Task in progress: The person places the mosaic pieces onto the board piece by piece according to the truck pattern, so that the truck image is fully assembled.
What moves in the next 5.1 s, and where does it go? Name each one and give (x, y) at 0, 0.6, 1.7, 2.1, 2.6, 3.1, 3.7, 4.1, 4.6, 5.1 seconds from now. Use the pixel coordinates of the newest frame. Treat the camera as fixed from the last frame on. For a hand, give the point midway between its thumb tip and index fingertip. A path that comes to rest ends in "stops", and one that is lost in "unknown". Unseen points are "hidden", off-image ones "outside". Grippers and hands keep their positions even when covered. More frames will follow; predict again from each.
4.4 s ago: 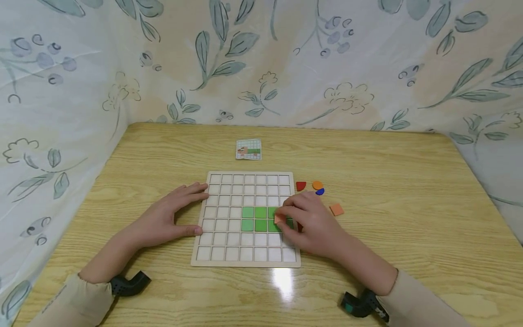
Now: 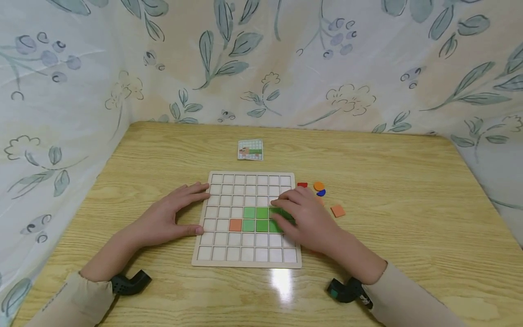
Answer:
orange square tile: hidden hidden (302, 210) (303, 208) (302, 206) (293, 207) (270, 210) (258, 210) (247, 212) (238, 213)
right hand: (274, 213) (294, 209) (304, 212) (303, 211) (303, 208) (294, 210) (269, 213) (257, 213) (244, 215) (236, 215)

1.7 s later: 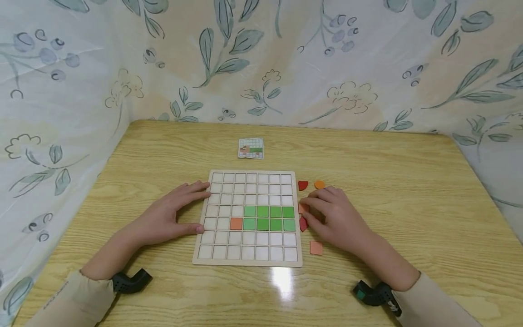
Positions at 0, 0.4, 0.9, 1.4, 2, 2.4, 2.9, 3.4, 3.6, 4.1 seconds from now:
orange square tile: (303, 208) (304, 207) (303, 205) (293, 206) (270, 208) (258, 209) (247, 211) (238, 212) stops
right hand: (304, 211) (304, 210) (304, 207) (294, 209) (270, 211) (257, 212) (245, 214) (236, 214) stops

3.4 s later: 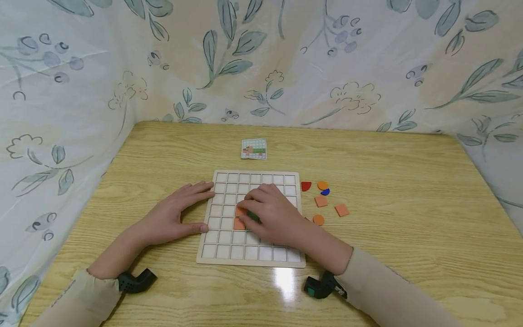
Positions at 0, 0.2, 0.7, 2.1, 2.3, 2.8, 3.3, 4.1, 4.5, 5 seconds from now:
right hand: (239, 214) (239, 213) (239, 213) (246, 210) (251, 210) (270, 211) (288, 207) (319, 206) (326, 208) (340, 212)

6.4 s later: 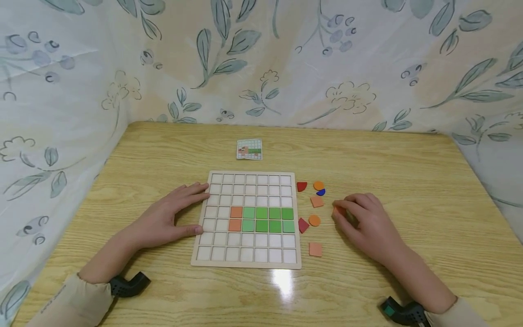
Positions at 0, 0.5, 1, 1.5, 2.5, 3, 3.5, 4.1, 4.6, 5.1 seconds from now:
orange square tile: (339, 211) (324, 207) (307, 204) (287, 205) (247, 202) (237, 200) stops
right hand: (336, 211) (322, 209) (304, 206) (284, 206) (243, 205) (232, 202) (232, 201) (234, 199) (245, 199) (267, 190)

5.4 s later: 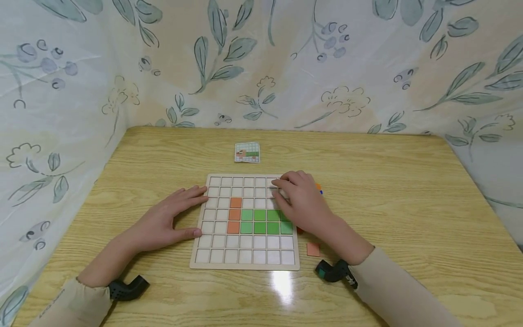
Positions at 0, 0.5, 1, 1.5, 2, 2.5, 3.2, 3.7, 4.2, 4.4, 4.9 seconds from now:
red quarter-circle tile: hidden hidden (298, 189) (307, 189) (305, 189) (303, 189) (282, 190) (255, 198) (239, 203) (235, 205) (230, 205)
right hand: (274, 190) (291, 188) (297, 189) (307, 191) (303, 189) (303, 189) (281, 193) (255, 202) (238, 207) (234, 207) (228, 207)

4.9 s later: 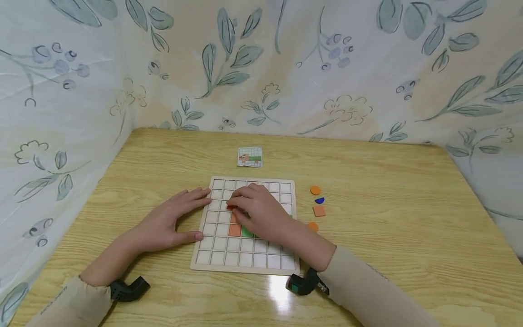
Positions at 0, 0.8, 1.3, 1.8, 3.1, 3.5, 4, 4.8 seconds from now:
right hand: (229, 210) (225, 208) (224, 208) (222, 208) (266, 215) (288, 219) (301, 231) (300, 235)

